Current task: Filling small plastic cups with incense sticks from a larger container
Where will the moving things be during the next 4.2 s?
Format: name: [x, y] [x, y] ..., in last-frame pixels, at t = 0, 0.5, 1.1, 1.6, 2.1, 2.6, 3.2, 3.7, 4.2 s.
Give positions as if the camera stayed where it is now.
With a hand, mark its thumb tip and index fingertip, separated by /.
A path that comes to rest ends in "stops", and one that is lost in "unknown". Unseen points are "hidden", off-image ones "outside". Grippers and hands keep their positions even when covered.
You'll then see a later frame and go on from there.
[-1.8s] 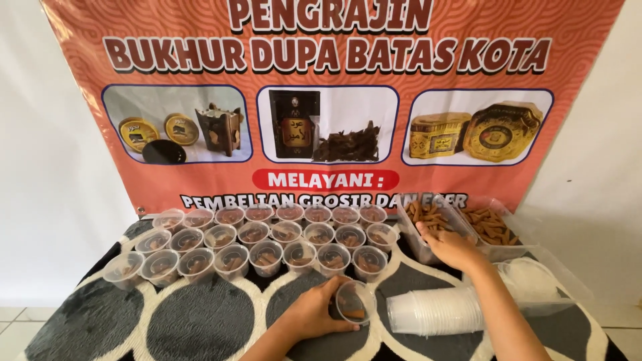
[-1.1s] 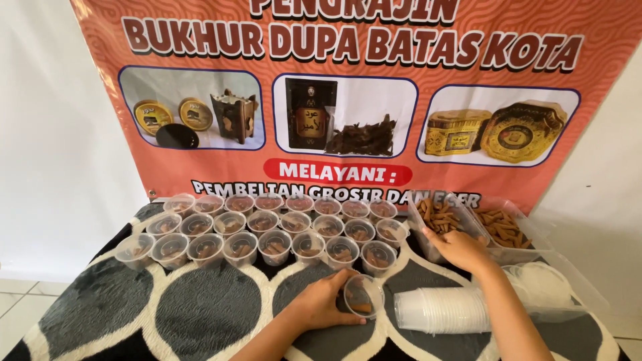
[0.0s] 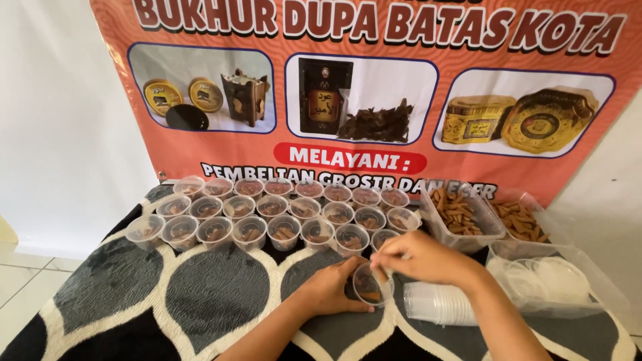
brown incense stick: [380, 274] hidden hidden [371, 285] stops
right hand: [371, 263]/[385, 285] [378, 290]/[379, 295] [375, 289]/[371, 298] [396, 257]/[388, 262] [462, 214]/[470, 232] [465, 221]/[467, 233] [451, 214]/[476, 251] [451, 206]/[454, 216] [407, 237]/[403, 244]

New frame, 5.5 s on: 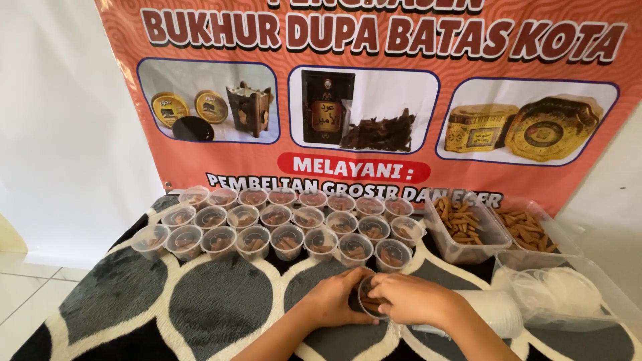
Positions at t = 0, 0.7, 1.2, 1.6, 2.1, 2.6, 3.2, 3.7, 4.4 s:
brown incense stick: hidden hidden hidden hidden hidden hidden hidden [456, 237] [404, 270]
right hand: [379, 308]/[369, 298] [378, 309]/[389, 318] [446, 235]/[439, 239] [456, 223]/[469, 234] [454, 223]/[463, 237] [447, 228]/[472, 253] [444, 232]/[472, 249] [459, 243]/[456, 247] [410, 276]/[412, 281]

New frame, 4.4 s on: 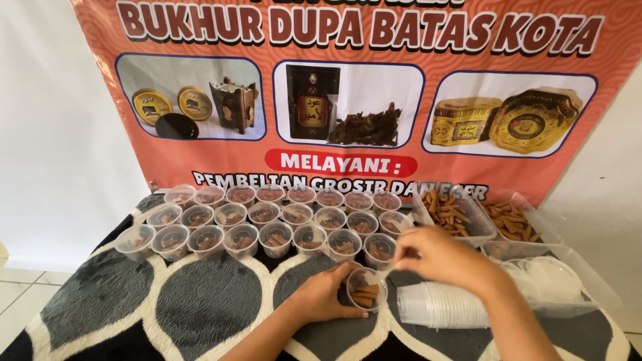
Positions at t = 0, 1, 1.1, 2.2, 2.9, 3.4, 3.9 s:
brown incense stick: [392, 264] [356, 293] stops
right hand: [398, 270]/[400, 274] [367, 275]/[364, 282] [397, 247]/[387, 247] [430, 224]/[457, 255] [427, 227]/[454, 266] [427, 227]/[454, 266] [427, 227]/[448, 261]

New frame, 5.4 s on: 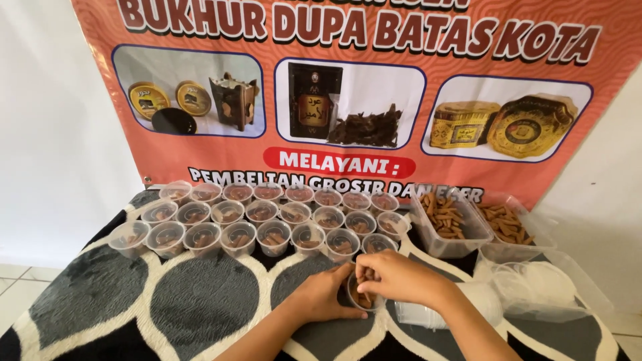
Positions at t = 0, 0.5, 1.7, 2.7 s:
left hand: [365, 316]/[357, 280] [364, 317]/[362, 272] stops
right hand: [361, 287]/[361, 286] [363, 285]/[374, 296] [495, 266]/[487, 253] [382, 322]/[367, 307]

